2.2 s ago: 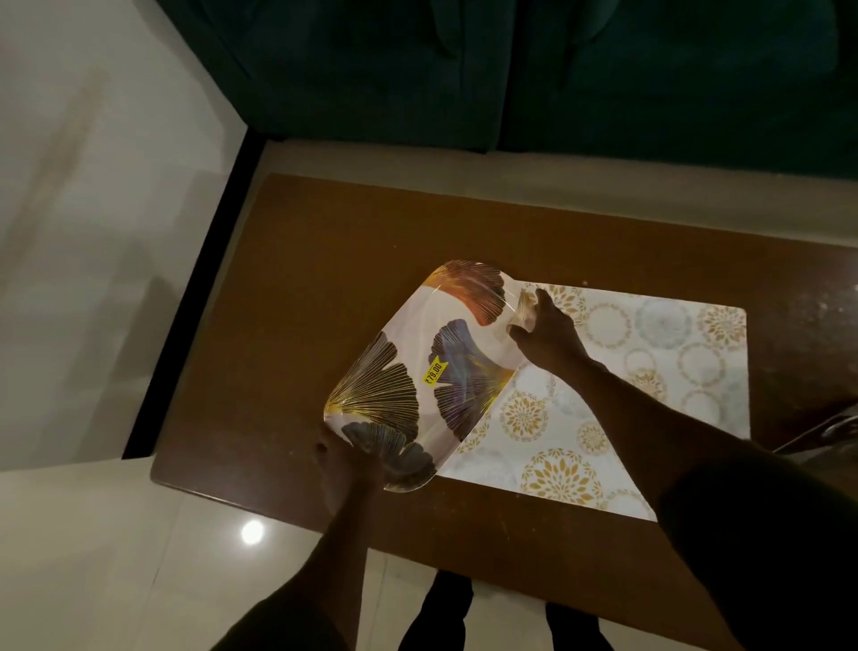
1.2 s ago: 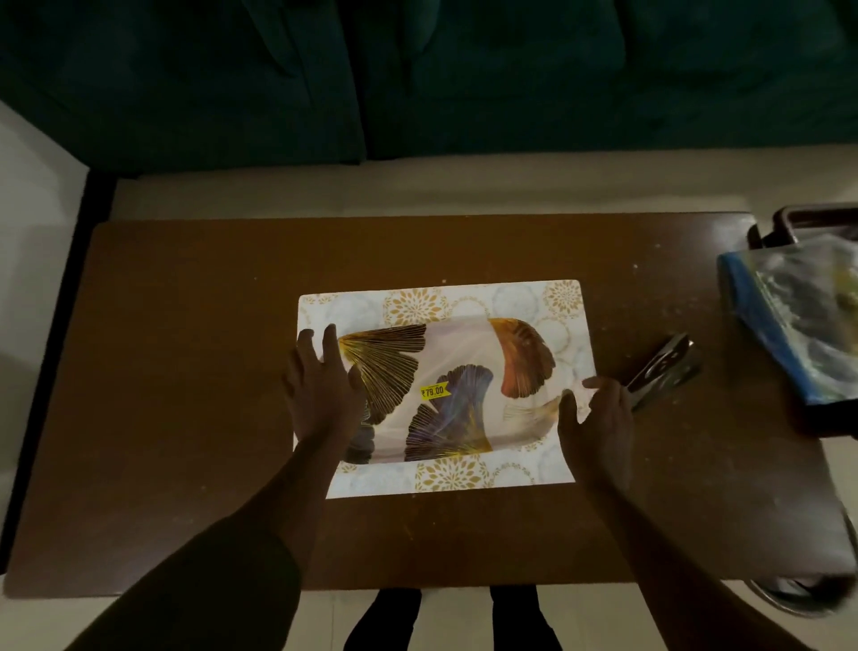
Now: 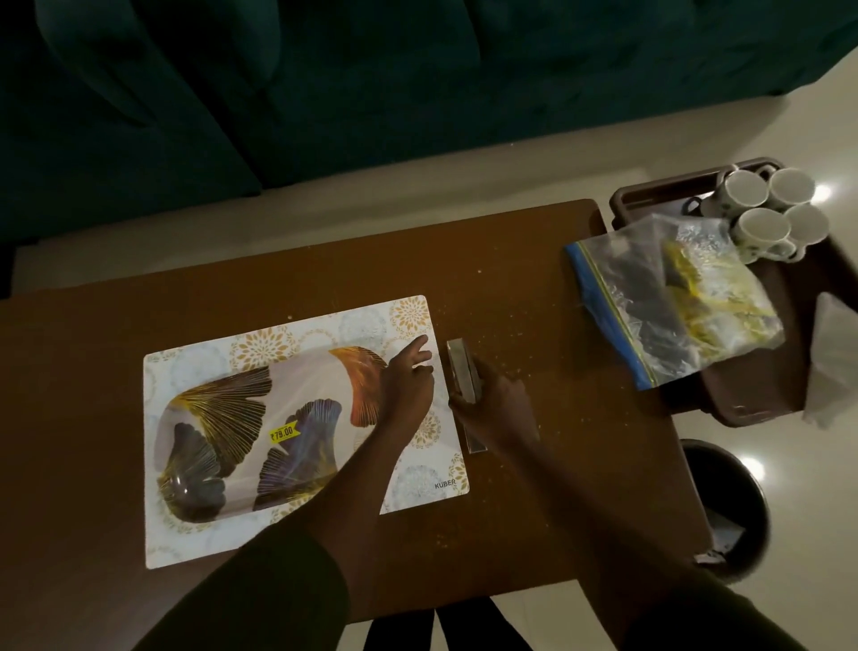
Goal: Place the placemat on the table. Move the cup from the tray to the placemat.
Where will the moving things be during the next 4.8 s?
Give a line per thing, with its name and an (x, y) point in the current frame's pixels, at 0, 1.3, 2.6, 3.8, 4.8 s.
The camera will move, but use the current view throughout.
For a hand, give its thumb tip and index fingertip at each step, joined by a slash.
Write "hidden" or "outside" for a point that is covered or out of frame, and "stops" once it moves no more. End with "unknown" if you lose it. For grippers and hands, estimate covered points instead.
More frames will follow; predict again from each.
white cup: (763, 232) (825, 211) (424, 242) (249, 409) (258, 393)
white cup: (804, 226) (840, 215) (497, 212) (312, 392) (296, 387)
left hand: (423, 368)/(424, 335) (776, 246)/(772, 207) (451, 264)/(406, 223) (249, 430)/(253, 381) (267, 405)/(234, 364)
right hand: (446, 391)/(472, 348) (806, 244)/(829, 204) (480, 246)/(496, 194) (341, 408)/(294, 381) (275, 415)/(304, 364)

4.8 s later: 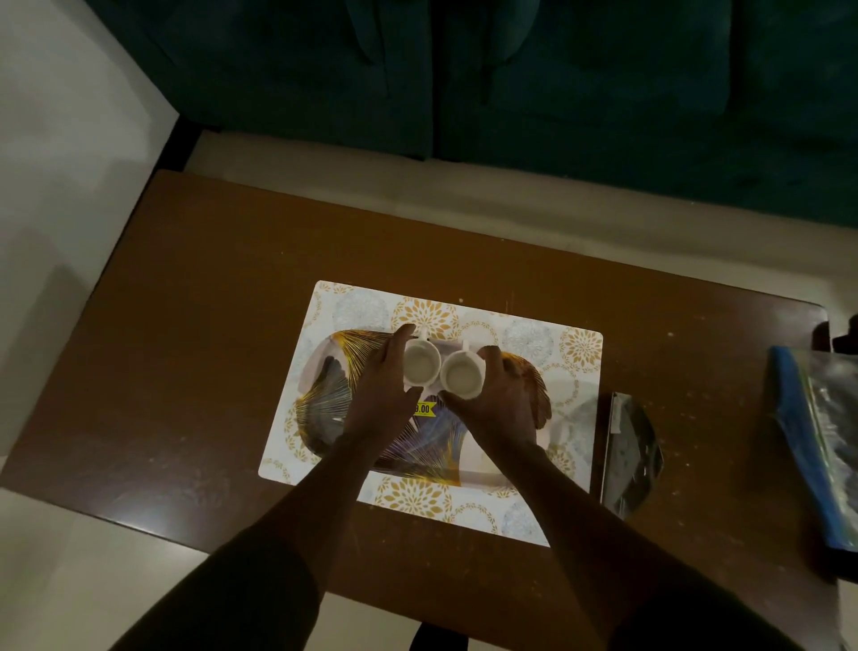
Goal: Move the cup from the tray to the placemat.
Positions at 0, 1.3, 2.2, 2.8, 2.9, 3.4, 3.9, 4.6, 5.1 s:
white cup: outside outside outside (668, 357) (566, 392) (409, 433) (409, 431) (408, 411) (406, 409)
white cup: outside outside outside (731, 312) (630, 348) (477, 441) (473, 441) (457, 424) (458, 422)
left hand: (428, 379)/(414, 328) outside outside (726, 377)/(682, 307) (623, 406)/(569, 345) (440, 447)/(397, 407) (413, 466)/(410, 396) (417, 435)/(396, 396) (417, 435)/(374, 382)
right hand: (436, 393)/(476, 355) outside outside (712, 351)/(746, 284) (628, 386)/(635, 319) (497, 467)/(477, 402) (459, 480)/(503, 415) (457, 451)/(479, 412) (501, 438)/(516, 397)

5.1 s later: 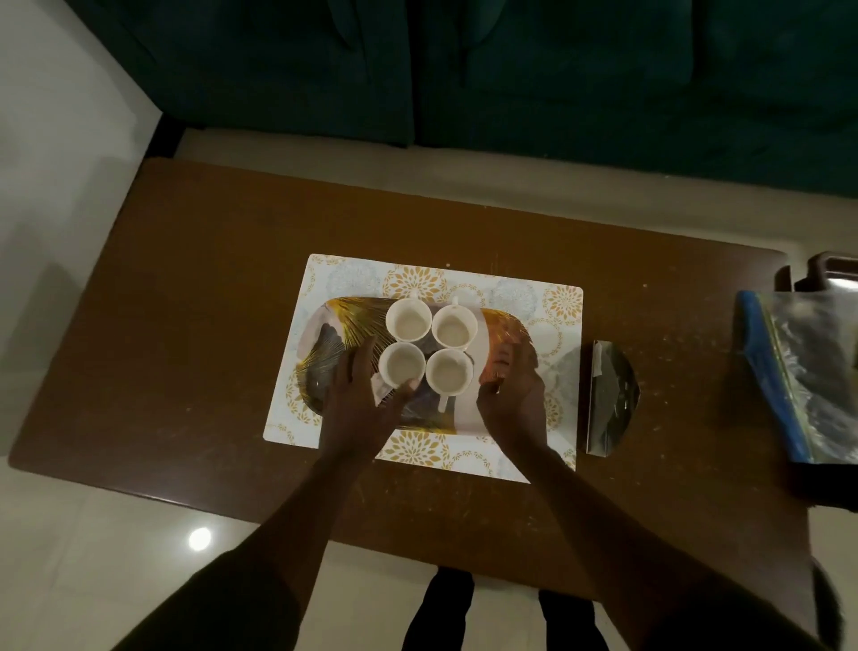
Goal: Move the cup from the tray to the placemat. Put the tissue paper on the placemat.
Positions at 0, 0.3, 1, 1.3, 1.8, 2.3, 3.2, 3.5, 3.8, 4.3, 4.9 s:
white folded tissues: outside outside outside outside outside outside (736, 369) (695, 379) (670, 380) (630, 378) (623, 390)
left hand: (413, 383)/(370, 339) (455, 307)/(429, 278) outside outside outside outside (702, 284)/(702, 292) (684, 311)/(669, 286) (646, 331)/(655, 313) (610, 340)/(626, 318) (604, 338)/(616, 338)
right hand: (491, 382)/(502, 343) (553, 324)/(566, 292) outside outside outside outside (710, 393)/(707, 380) (717, 370)/(728, 349) (682, 378)/(701, 358) (623, 407)/(647, 382) (627, 406)/(641, 397)

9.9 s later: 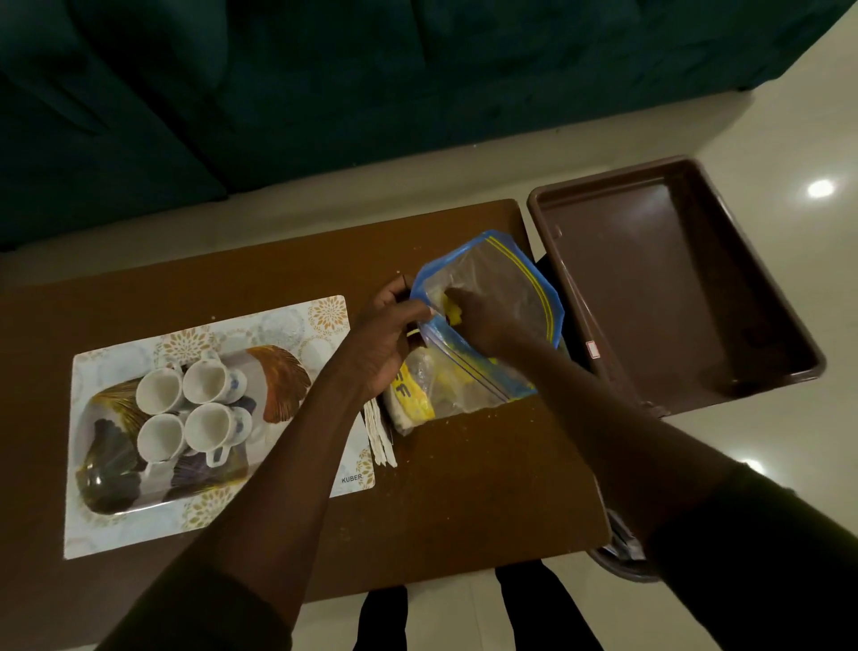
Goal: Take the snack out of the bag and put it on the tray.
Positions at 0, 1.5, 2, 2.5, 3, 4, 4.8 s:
clear zip bag with blue seal: (476, 336) (523, 305) (514, 306) (486, 319) (474, 329) (515, 345) (514, 320)
yellow Zoff snack packet: (456, 322) (631, 313) stops
yellow Zoff snack packet: (422, 389) (482, 347) (480, 348) (461, 341) (460, 325) (707, 310) (705, 297)
left hand: (433, 316)/(440, 289) (481, 279)/(494, 251) (467, 285)/(484, 253) (428, 315)/(440, 271) (456, 314)/(416, 230) (492, 325)/(500, 302) (486, 306)/(480, 284)
right hand: (451, 315)/(444, 295) (660, 288)/(669, 270) (620, 232)/(626, 242) (466, 326)/(484, 330) (507, 296)/(499, 310) (720, 275)/(688, 270) (655, 243)/(652, 246)

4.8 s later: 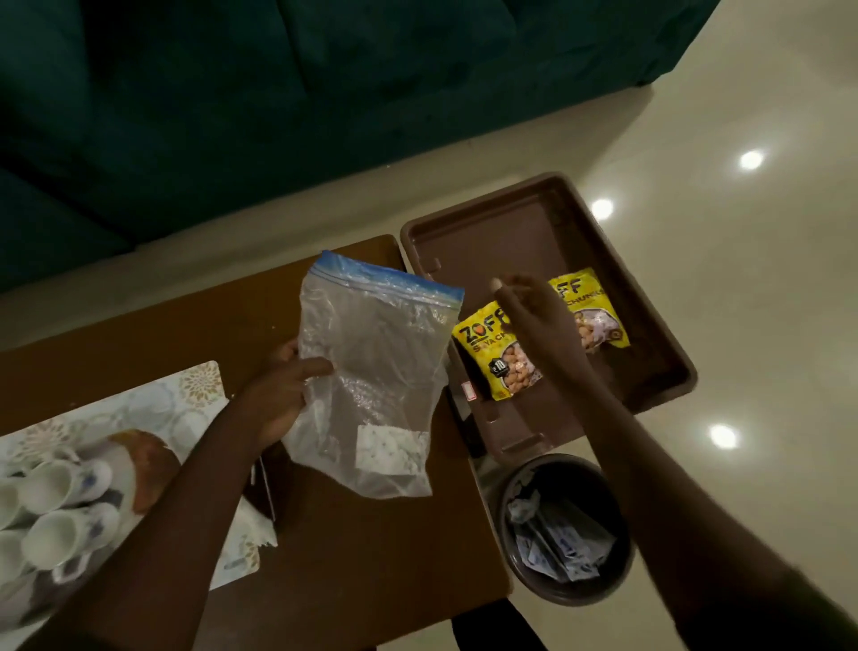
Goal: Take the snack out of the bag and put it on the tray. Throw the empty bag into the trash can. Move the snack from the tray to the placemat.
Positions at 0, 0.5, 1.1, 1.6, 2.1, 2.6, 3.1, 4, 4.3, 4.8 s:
clear zip bag with blue seal: (375, 376) (365, 383) (411, 448) (499, 472) (586, 548) (636, 591) (636, 536) (573, 530) stops
left hand: (336, 368)/(336, 341) (230, 365)/(257, 350) (356, 484)/(363, 445) (455, 522)/(450, 386) (571, 543)/(577, 505) (637, 569)/(628, 569) (578, 555)/(572, 570) (470, 407)/(464, 404) (496, 342)/(473, 336) (519, 336)/(485, 348)
right hand: (490, 286)/(497, 285) (403, 391)/(395, 360) (460, 452)/(450, 431) (530, 535)/(549, 445) (637, 549)/(660, 548) (634, 606)/(640, 578) (620, 547)/(653, 541) (685, 448)/(678, 431) (651, 366)/(644, 350) (593, 325)/(615, 310)

